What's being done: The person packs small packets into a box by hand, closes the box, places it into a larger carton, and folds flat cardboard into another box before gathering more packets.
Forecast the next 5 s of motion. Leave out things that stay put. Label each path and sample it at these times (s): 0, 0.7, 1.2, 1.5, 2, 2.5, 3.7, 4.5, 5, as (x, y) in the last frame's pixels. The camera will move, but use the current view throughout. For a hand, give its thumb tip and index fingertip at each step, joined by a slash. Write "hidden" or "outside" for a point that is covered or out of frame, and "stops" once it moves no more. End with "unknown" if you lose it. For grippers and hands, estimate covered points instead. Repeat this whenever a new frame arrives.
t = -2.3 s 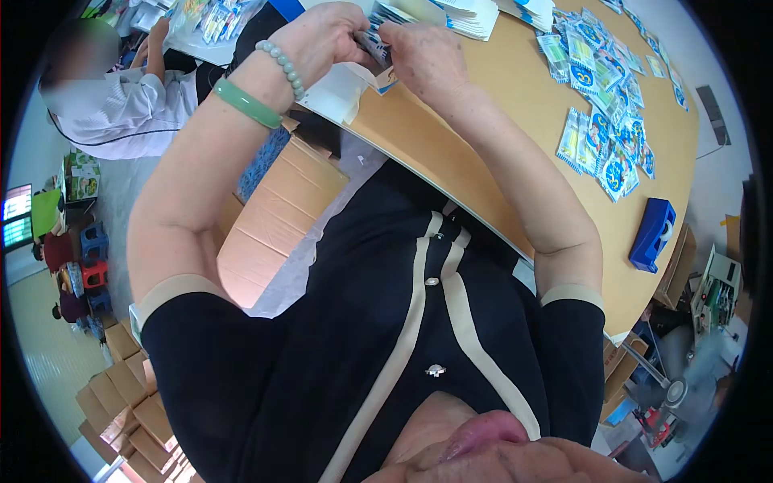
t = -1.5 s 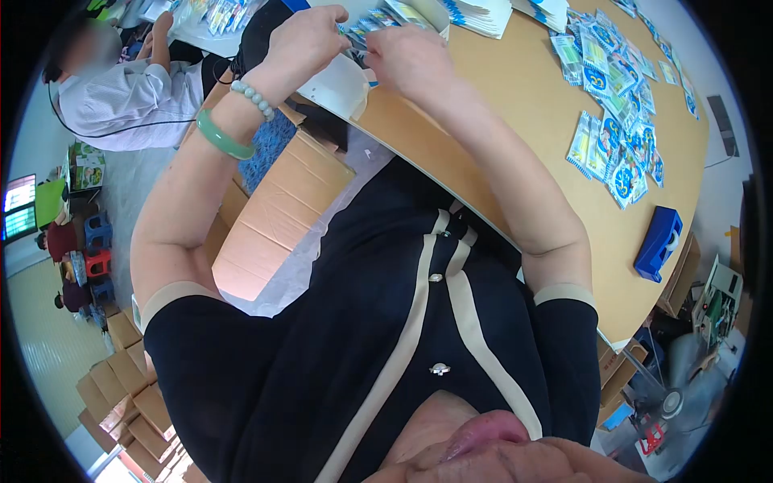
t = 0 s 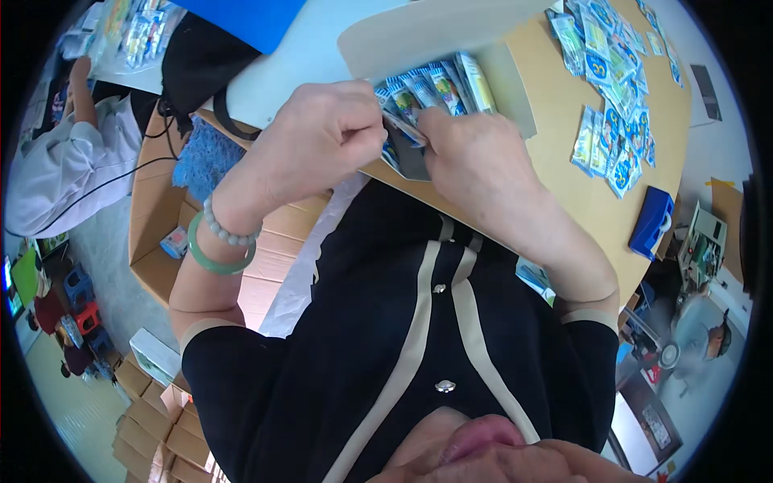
small display box with white lid: (441, 97) (436, 120) (443, 130) (436, 121) (439, 104) (428, 104) (431, 130) (426, 96) (445, 96)
left hand: (372, 132)/(360, 132) (406, 166)/(377, 164) (430, 185)/(395, 174) (410, 196)/(400, 190) (379, 183)/(387, 187) (378, 190)/(386, 191) (419, 138)/(391, 75) (446, 178)/(419, 171) (446, 156)/(458, 126)
right hand: (435, 153)/(431, 141) (509, 120)/(506, 114) (483, 111)/(496, 105) (433, 155)/(447, 142) (434, 153)/(444, 138) (437, 141)/(446, 125) (503, 124)/(497, 89) (481, 106)/(482, 96) (546, 163)/(549, 133)

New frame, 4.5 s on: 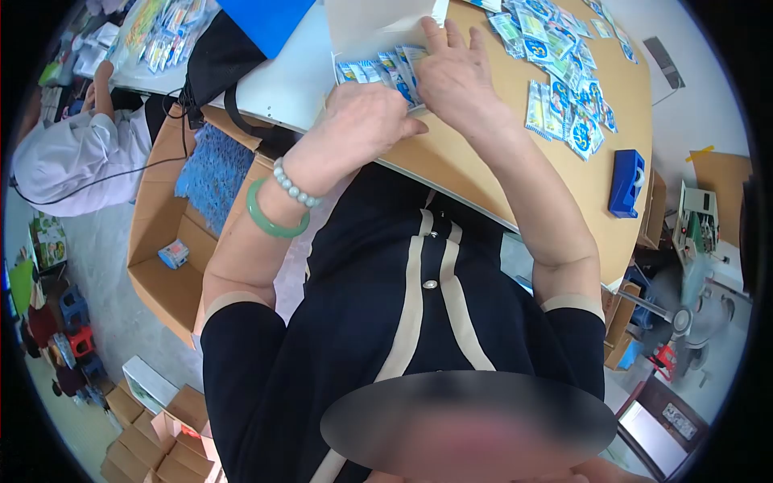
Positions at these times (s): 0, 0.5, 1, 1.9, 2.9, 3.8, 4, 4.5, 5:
small display box with white lid: (380, 66) (392, 67) (339, 47) (327, 53) stops
stack of blue and white packets: hidden hidden hidden (518, 134) (503, 123) (482, 124) (489, 122) (486, 128) (484, 126)
blue and white packet: hidden hidden hidden (537, 115) (529, 114) (516, 120) (504, 125) (487, 128) hidden
blue and white packet: hidden hidden hidden (602, 168) (602, 168) (602, 168) (602, 168) (602, 168) (560, 144)
left hand: (405, 129)/(382, 124) (405, 118)/(412, 94) (356, 83)/(363, 60) (511, 127)/(498, 109) (510, 120)/(506, 115) (481, 112)/(483, 102) (498, 123)/(502, 112) (496, 124)/(494, 110) (490, 117)/(484, 104)
right hand: (429, 79)/(430, 73) (492, 115)/(488, 90) (546, 122)/(566, 105) (532, 139)/(542, 128) (505, 148)/(518, 132) (515, 140)/(521, 130) (499, 150)/(507, 137) (502, 162)/(517, 140) (520, 148)/(521, 144)

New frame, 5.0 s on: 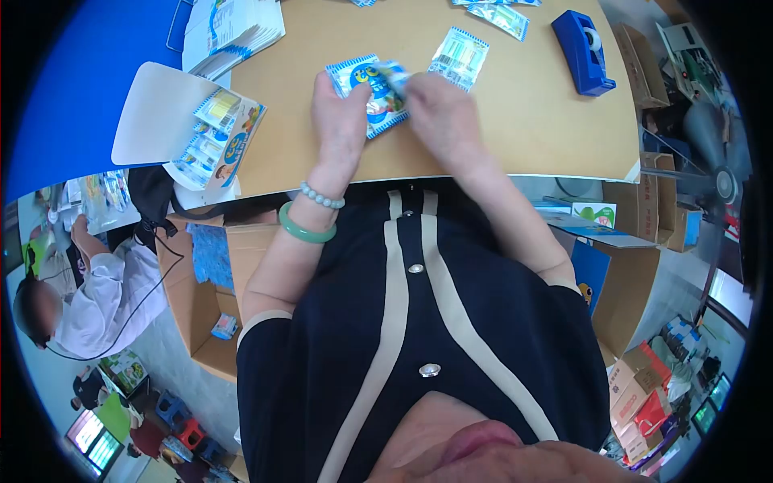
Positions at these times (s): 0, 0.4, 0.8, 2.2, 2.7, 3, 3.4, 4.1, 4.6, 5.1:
stack of blue and white packets: (366, 97) (366, 85) (373, 91) (347, 52) (356, 74) (331, 101) (335, 100) (338, 98) stops
blue and white packet: (394, 80) (365, 76) (378, 90) hidden hidden hidden hidden hidden hidden hidden
blue and white packet: (459, 58) (459, 58) (464, 49) (346, 35) (351, 58) (311, 100) hidden hidden hidden hidden
blue and white packet: hidden hidden hidden outside outside (415, 83) (352, 98) (339, 99) (340, 96) hidden
blue and white packet: hidden hidden hidden (432, 34) (432, 34) (432, 34) (432, 34) (432, 34) (412, 47) (360, 84)
left hand: (364, 85)/(352, 76) (369, 74)/(355, 73) (363, 74)/(350, 71) (359, 53)/(329, 47) (348, 61)/(323, 53) (320, 87)/(295, 81) (326, 87)/(296, 82) (344, 90)/(310, 77) (338, 89)/(306, 80) (341, 82)/(308, 74)
right hand: (410, 94)/(409, 89) (387, 104)/(380, 92) (462, 80)/(465, 68) (366, 72)/(376, 59) outside (428, 88)/(435, 62) (368, 83)/(370, 78) (365, 86)/(367, 78) (425, 60)/(430, 58) (362, 84)/(365, 64)

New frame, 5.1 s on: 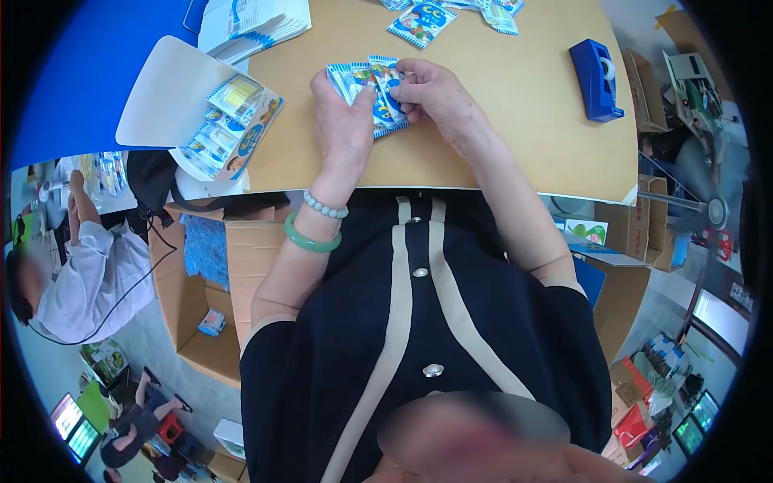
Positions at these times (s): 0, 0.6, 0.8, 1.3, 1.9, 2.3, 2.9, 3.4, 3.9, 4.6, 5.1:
stack of blue and white packets: (366, 97) (378, 96) (378, 96) (367, 94) (377, 92) (381, 92) (380, 94) (374, 91) (386, 92) (378, 91) (390, 92)
blue and white packet: (420, 23) (420, 23) (412, 22) (387, 87) (392, 90) (395, 90) (394, 94) hidden hidden hidden hidden
blue and white packet: hidden hidden hidden hidden hidden (438, 24) (441, 81) (396, 93) (405, 93) hidden hidden
blue and white packet: hidden hidden hidden hidden hidden (426, 16) (426, 16) (426, 16) (432, 8) (409, 89) (423, 93)
blue and white packet: hidden hidden hidden hidden hidden hidden hidden (449, 40) (449, 40) (449, 40) (447, 58)
left hand: (369, 85)/(335, 72) (375, 88)/(337, 73) (374, 87)/(338, 73) (373, 82)/(332, 70) (384, 89)/(332, 69) (383, 92)/(338, 70) (382, 92)/(333, 71) (396, 95)/(337, 67) (395, 100)/(334, 71) (404, 96)/(341, 70) (402, 96)/(341, 72)
right hand: (392, 90)/(393, 69) (402, 72)/(402, 52) (422, 27)/(429, 10) (411, 111)/(398, 96) outside (464, 52)/(462, 42) (465, 76)/(457, 63) (418, 105)/(409, 91) (445, 24)/(448, 10) (418, 92)/(427, 89) (445, 69)/(448, 60)

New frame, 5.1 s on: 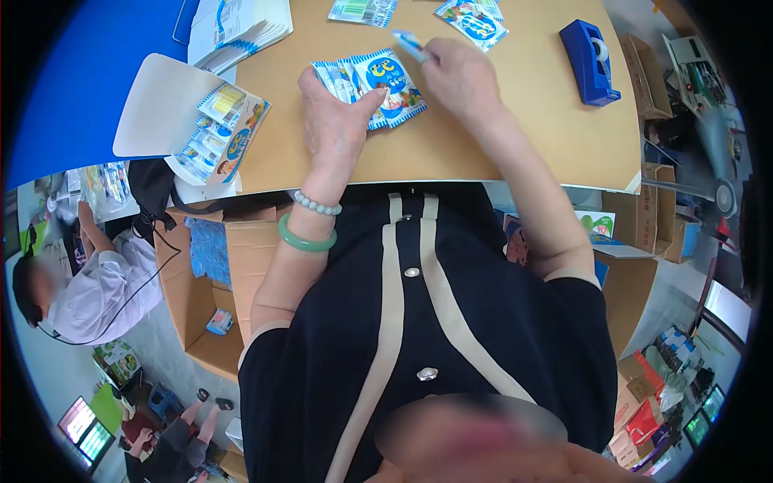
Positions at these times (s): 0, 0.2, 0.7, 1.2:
blue and white packet: (411, 47) (401, 74) (402, 78) hidden
blue and white packet: (472, 22) (472, 22) (472, 22) (400, 66)
right hand: (423, 60)/(427, 51) (398, 87)/(395, 71) (431, 65)/(429, 35) (401, 88)/(397, 79)

